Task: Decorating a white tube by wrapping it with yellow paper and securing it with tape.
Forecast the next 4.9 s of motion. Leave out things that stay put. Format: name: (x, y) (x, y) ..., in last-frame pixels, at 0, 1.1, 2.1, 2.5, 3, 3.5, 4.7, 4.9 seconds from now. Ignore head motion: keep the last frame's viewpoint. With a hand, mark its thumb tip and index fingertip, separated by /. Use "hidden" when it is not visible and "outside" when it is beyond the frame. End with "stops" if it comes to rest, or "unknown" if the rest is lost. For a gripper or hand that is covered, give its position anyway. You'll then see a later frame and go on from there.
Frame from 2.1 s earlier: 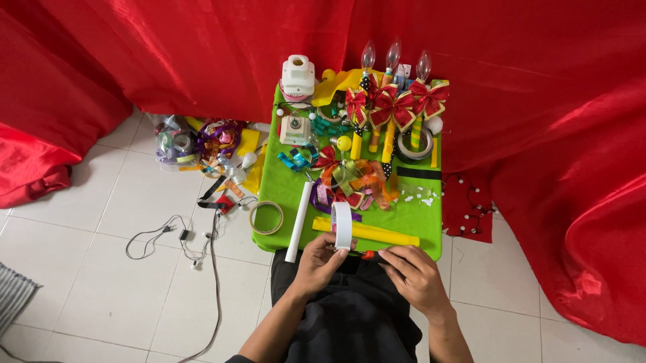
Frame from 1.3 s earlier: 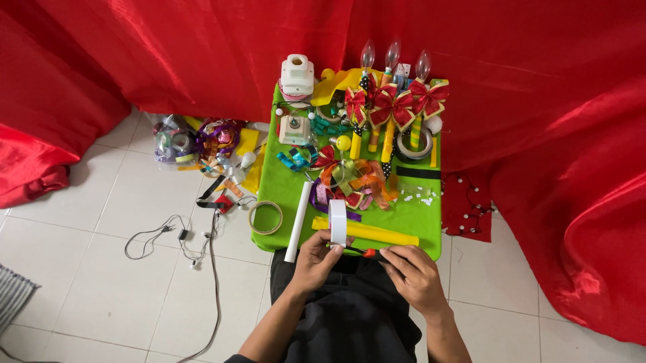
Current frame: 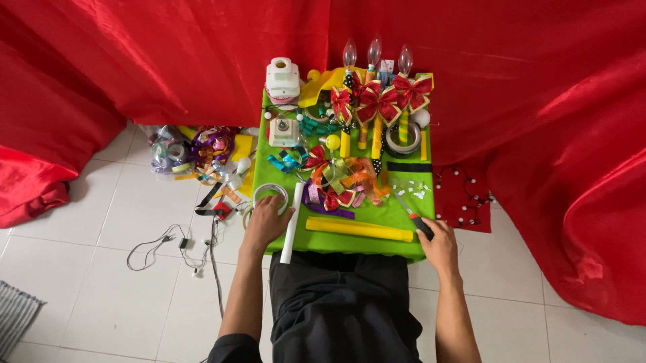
small piece of white tape: hidden hidden (345, 273) (347, 271) (353, 249) stops
left hand: (292, 211)/(282, 199) (346, 273)/(340, 246) (340, 275)/(340, 246) (340, 274)/(342, 247) (344, 256)/(339, 246) (355, 256)/(345, 248) (353, 256)/(347, 253) (352, 257)/(347, 253)
right hand: (418, 233)/(422, 221) (352, 275)/(348, 273) (352, 277)/(352, 275) (354, 275)/(355, 274) (363, 266)/(358, 254) (364, 267)/(353, 252) (366, 263)/(360, 253) (372, 257)/(367, 246)

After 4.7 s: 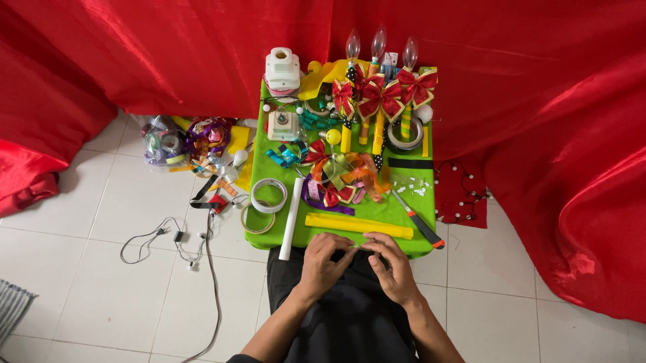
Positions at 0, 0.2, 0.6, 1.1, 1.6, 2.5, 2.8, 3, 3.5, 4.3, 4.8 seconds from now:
red and black utility knife: (416, 218) (416, 218) (415, 216) (414, 222) (375, 252) (358, 251) (358, 251) (360, 251) (391, 240) (407, 222) (407, 222)
small piece of white tape: (355, 247) (353, 247) (350, 251) (345, 256) (332, 250) (336, 247) (333, 246) (332, 244) (325, 238) (315, 229) hidden
left hand: (354, 251)/(349, 249) (354, 252)/(349, 249) (347, 251)/(339, 244) (345, 259)/(338, 251) (333, 256)/(318, 236) (338, 253)/(325, 234) (336, 251)/(323, 233) (337, 250)/(323, 232) (319, 238)/(304, 221) (306, 229)/(312, 224) (245, 205)/(258, 206)
right hand: (368, 259)/(361, 248) (373, 252)/(369, 241) (418, 231)/(419, 215) (415, 235)/(419, 217) (379, 258)/(380, 245) (363, 258)/(362, 246) (364, 259)/(362, 245) (367, 260)/(363, 244) (390, 249)/(397, 234) (414, 234)/(413, 219) (409, 238)/(407, 223)

